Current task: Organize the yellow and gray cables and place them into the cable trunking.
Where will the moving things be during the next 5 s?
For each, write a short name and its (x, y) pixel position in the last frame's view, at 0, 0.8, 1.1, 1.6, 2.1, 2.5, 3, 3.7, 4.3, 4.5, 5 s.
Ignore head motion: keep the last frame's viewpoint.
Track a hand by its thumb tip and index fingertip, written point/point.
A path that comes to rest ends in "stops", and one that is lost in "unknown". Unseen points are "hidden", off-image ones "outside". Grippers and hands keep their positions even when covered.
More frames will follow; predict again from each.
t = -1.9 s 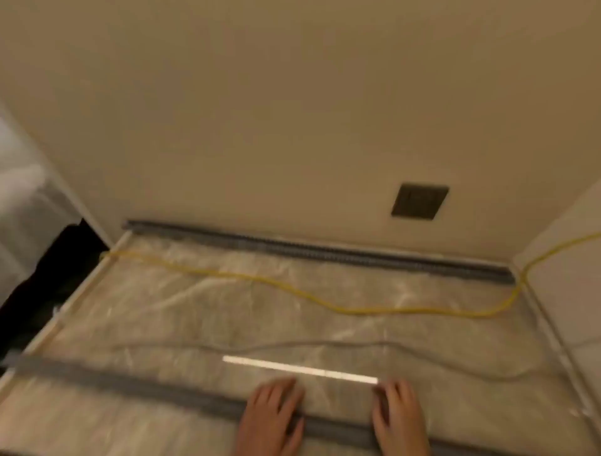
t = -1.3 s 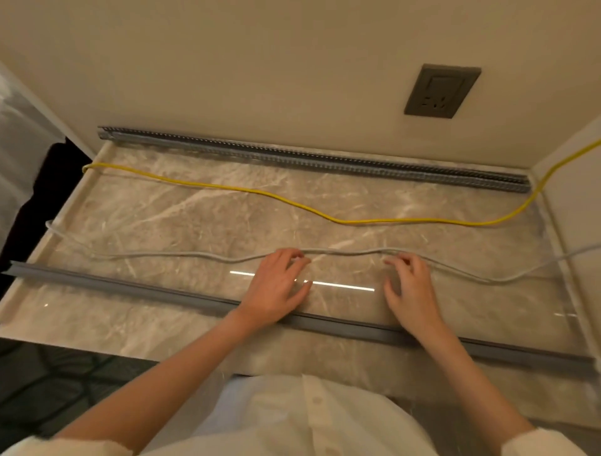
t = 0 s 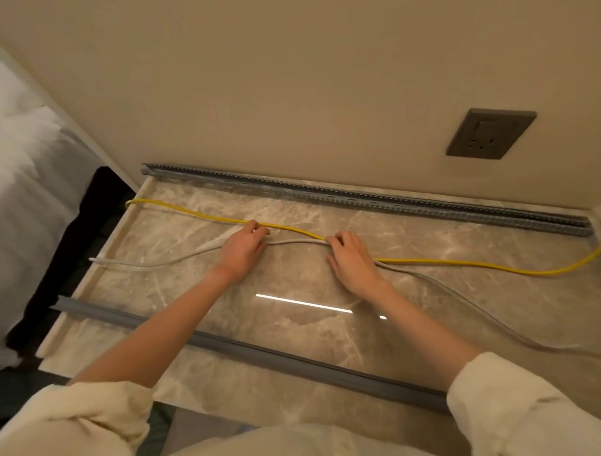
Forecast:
yellow cable: (319, 237) (332, 246) (344, 235) (332, 227) (396, 248) (435, 256) (391, 201) (401, 198) (459, 209) (457, 210) (399, 204)
gray cable: (310, 242) (337, 253) (348, 243) (323, 229) (394, 254) (435, 263) (388, 206) (400, 206) (462, 204) (462, 206) (424, 204)
left hand: (263, 243)/(265, 234) (151, 208)/(163, 192) (149, 182)/(160, 184) (243, 215)/(244, 198) (371, 257)/(383, 239) (413, 257)/(416, 248) (438, 203)/(438, 200) (447, 205)/(450, 199) (434, 202)/(434, 200) (441, 205)/(439, 200) (479, 219)/(476, 212)
right hand: (327, 253)/(328, 237) (278, 233)/(282, 231) (299, 216)/(294, 207) (336, 245)/(345, 226) (463, 294)/(477, 259) (500, 303)/(506, 280) (504, 252)/(501, 243) (528, 205)/(525, 208) (530, 210)/(546, 212) (525, 216)/(555, 210) (541, 218)/(560, 218)

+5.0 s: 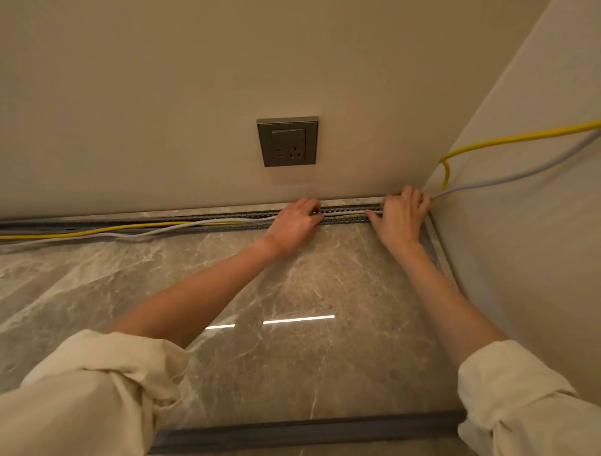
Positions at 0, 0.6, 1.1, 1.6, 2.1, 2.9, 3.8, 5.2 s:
yellow cable: (230, 224) (183, 224) (296, 220) (289, 213) (227, 220) (295, 218) (193, 227) (141, 227)
gray cable: (254, 220) (273, 220) (292, 216) (286, 208) (281, 212) (290, 215) (213, 227) (156, 224)
left hand: (318, 222)/(318, 214) (338, 220)/(326, 211) (357, 218)/(353, 210) (346, 211)/(338, 202) (340, 211)/(336, 200) (353, 216)/(351, 207) (273, 228)/(271, 203) (111, 221)/(108, 223)
right hand: (372, 210)/(388, 207) (407, 193)/(414, 207) (409, 199)/(412, 207) (420, 192)/(421, 200) (426, 194)/(421, 202) (424, 199)/(411, 208) (343, 237)/(349, 217) (188, 219)/(201, 220)

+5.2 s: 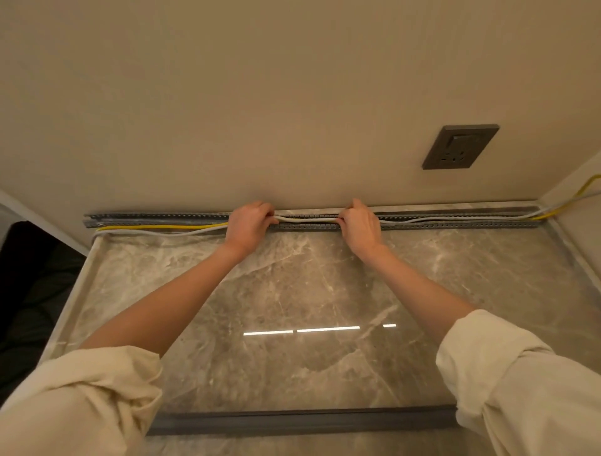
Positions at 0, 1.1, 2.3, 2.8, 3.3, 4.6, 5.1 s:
yellow cable: (296, 223) (275, 223) (328, 221) (302, 224) (310, 224) stops
gray cable: (310, 220) (330, 223) (322, 224) (291, 227) stops
left hand: (275, 216)/(269, 218) (249, 238)/(262, 223) (168, 220)/(169, 222) (161, 232)/(169, 221) (127, 219)/(128, 215) (63, 223)/(76, 216) (76, 214)/(82, 213)
right hand: (339, 216)/(345, 218) (273, 231)/(274, 223) (268, 233)/(276, 230) (202, 232)/(200, 221) (198, 229)/(199, 224) (199, 232)/(193, 223) (198, 231)/(193, 223)

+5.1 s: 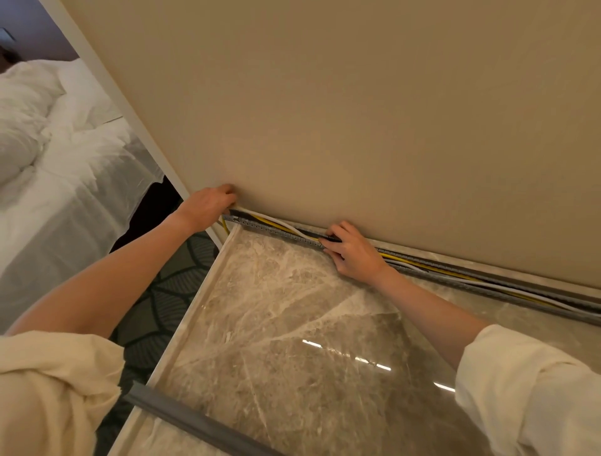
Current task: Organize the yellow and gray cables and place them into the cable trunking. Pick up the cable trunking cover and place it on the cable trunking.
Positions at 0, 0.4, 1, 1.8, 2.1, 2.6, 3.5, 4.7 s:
yellow cable: (432, 269) (426, 267) (434, 269) (450, 274) (440, 270) stops
gray cable: (432, 275) (426, 271) (435, 273) (463, 274) (486, 270) stops
gray trunking cover: (207, 428) (207, 428) (207, 428) (207, 428) (207, 428) (207, 428) outside (534, 291)
left hand: (224, 206)/(228, 205) (220, 211)/(228, 211) (259, 230)/(261, 218) (300, 273)/(294, 239) (368, 335)/(366, 299) outside outside (566, 300)/(564, 285)
right hand: (328, 251)/(324, 241) (327, 251)/(323, 241) (327, 252)/(324, 241) (382, 271)/(375, 244) (452, 325)/(459, 287) outside outside outside

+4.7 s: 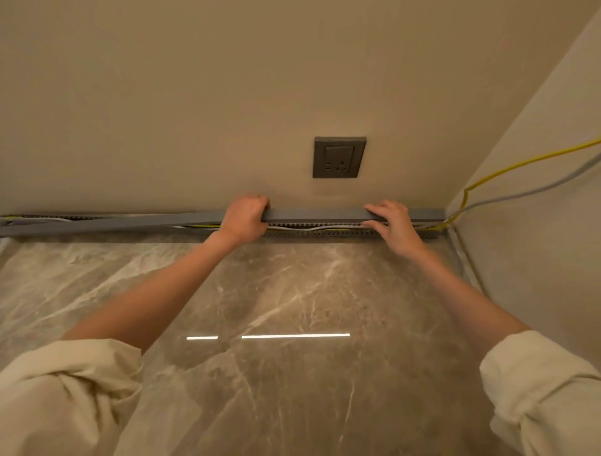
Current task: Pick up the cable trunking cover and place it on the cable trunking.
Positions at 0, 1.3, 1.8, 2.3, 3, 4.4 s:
gray trunking cover: (230, 218) (260, 222) (261, 229) (257, 225) (261, 209) (260, 210)
slotted gray cable trunking: (211, 231) (211, 231) (265, 240) (257, 236) (258, 219) (254, 224)
left hand: (264, 221)/(263, 211) (377, 220)/(364, 216) (375, 237)/(360, 219) (372, 234)/(359, 210) (398, 205)/(375, 201) (394, 205)/(386, 199)
right hand: (363, 224)/(365, 209) (444, 238)/(443, 238) (436, 243)/(432, 228) (445, 209)/(433, 221) (479, 194)/(449, 193) (480, 178)/(456, 198)

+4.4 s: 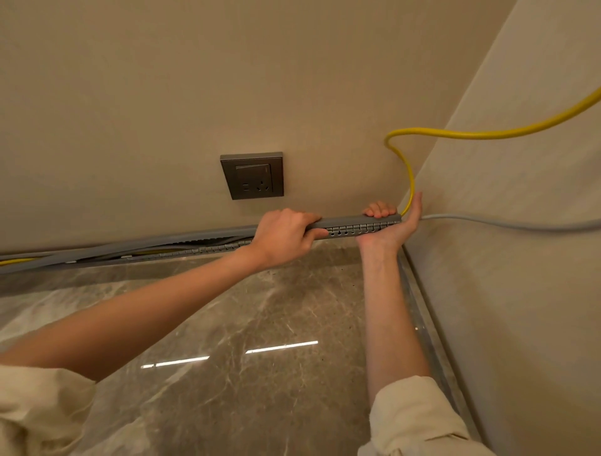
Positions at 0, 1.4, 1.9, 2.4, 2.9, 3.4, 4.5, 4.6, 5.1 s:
gray trunking cover: (174, 241) (181, 239) (178, 240) (136, 248) (132, 256) (111, 253) (116, 253) (111, 252) (99, 254)
slotted gray cable trunking: (178, 252) (190, 253) (182, 251) (135, 256) (137, 247) (101, 257) (130, 260) (131, 258) (11, 251)
left hand: (326, 226)/(320, 217) (327, 238)/(330, 225) (332, 236)/(329, 218) (236, 246)/(215, 237) (241, 253)/(225, 244) (164, 254)/(159, 233) (82, 265)/(73, 246) (56, 269)/(43, 249) (46, 268)/(37, 260)
right hand: (415, 190)/(392, 215) (410, 196)/(393, 222) (400, 195)/(389, 212) (378, 202)/(367, 211) (269, 214)/(264, 224) (266, 217)/(264, 221) (206, 235)/(198, 237) (205, 235)/(196, 237) (81, 254)/(101, 233)

